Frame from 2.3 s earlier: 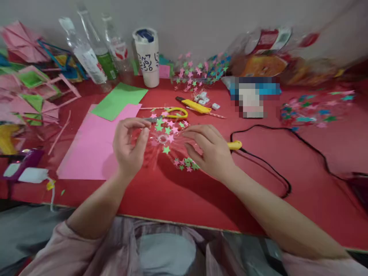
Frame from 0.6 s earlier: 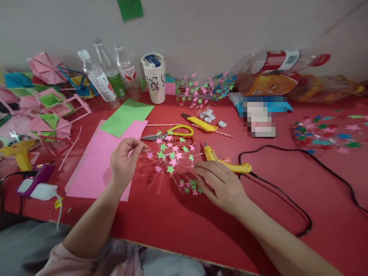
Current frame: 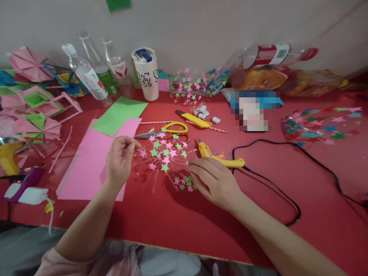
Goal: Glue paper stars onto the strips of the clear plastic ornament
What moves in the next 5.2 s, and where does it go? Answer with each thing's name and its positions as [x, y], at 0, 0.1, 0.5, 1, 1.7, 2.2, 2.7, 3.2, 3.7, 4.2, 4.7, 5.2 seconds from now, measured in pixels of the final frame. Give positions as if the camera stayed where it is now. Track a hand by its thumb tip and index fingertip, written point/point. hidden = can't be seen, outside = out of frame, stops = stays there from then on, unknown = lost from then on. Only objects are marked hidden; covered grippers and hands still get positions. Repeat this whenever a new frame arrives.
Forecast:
clear plastic strip ornament with pink and green stars: [163, 153] [163, 154] [159, 155] [158, 154] [158, 152] [161, 154] [159, 162] [157, 141] [160, 142] [157, 143] [151, 146] [157, 152]
left hand: [133, 144]/[134, 144] [132, 144]/[133, 144] [130, 138]/[127, 142] [129, 137]/[125, 131] [128, 132]/[135, 139] [148, 154]/[148, 149] unknown
right hand: [194, 173]/[184, 169] [192, 173]/[184, 169] [196, 165]/[188, 162] [192, 176]/[188, 170] [179, 176]/[174, 170] [177, 165]/[172, 168] [183, 167]/[178, 166] [181, 152]/[173, 154] [191, 147]/[182, 149] [188, 159]/[173, 165] [172, 170]/[163, 168] [178, 174]/[169, 171]

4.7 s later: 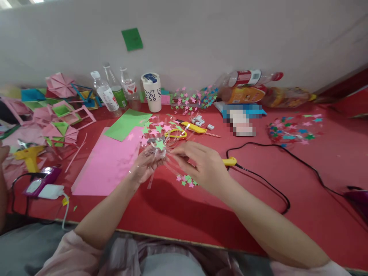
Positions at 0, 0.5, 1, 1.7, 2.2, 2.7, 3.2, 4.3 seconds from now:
clear plastic strip ornament with pink and green stars: [159, 143] [163, 148] [163, 148] [163, 148] [162, 149] stops
left hand: [161, 154]/[160, 146] [162, 158]/[159, 151] [165, 161]/[165, 150] [164, 162]/[161, 154] [163, 161]/[162, 149] [162, 161]/[160, 151] [159, 157]/[156, 146] [160, 157]/[158, 148]
right hand: [176, 156]/[169, 157] [180, 158]/[173, 159] [182, 158]/[174, 149] [182, 161]/[171, 154] [181, 160]/[172, 161] [183, 159]/[174, 155] [187, 161]/[178, 152] [177, 164]/[172, 162]

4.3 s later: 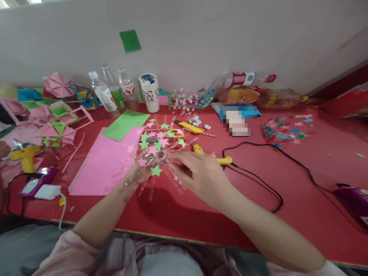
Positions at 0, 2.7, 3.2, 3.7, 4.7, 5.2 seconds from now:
left hand: [158, 156]/[155, 147] [161, 160]/[156, 153] [161, 159]/[156, 154] [160, 159]/[156, 153] [161, 160]/[155, 156] [158, 158]/[154, 151]
right hand: [174, 162]/[169, 161] [184, 164]/[168, 158] [191, 159]/[174, 147] [192, 163]/[173, 152] [186, 163]/[170, 156] [189, 158]/[180, 157]

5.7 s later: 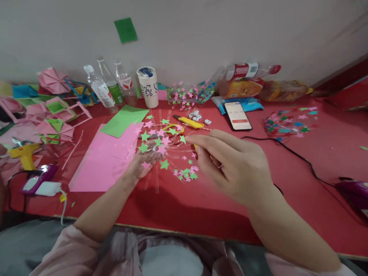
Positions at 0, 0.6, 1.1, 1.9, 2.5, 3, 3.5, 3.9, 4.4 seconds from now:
clear plastic strip ornament with pink and green stars: [157, 145] [157, 144] [154, 141] [150, 135] [152, 139] [158, 141] [158, 140] [156, 140] [154, 141]
right hand: [203, 148]/[187, 142] [188, 157]/[191, 163] [200, 147]/[203, 154] [162, 161]/[158, 149] [168, 159]/[163, 161] [172, 154]/[168, 155] [167, 159]/[159, 157] [168, 158]/[158, 155] [164, 163]/[151, 157]

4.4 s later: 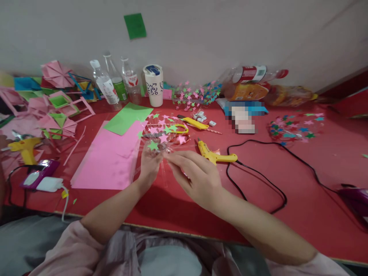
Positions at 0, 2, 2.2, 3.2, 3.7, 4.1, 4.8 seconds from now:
left hand: [170, 149]/[160, 150] [168, 153]/[160, 148] [170, 154]/[161, 151] [167, 153]/[158, 143] [168, 151]/[160, 142] [167, 146]/[158, 142] [166, 146]/[155, 139]
right hand: [173, 163]/[161, 157] [176, 157]/[169, 155] [179, 156]/[171, 155] [181, 146]/[177, 146] [182, 142]/[178, 141] [195, 140]/[193, 142] [176, 162]/[173, 162]

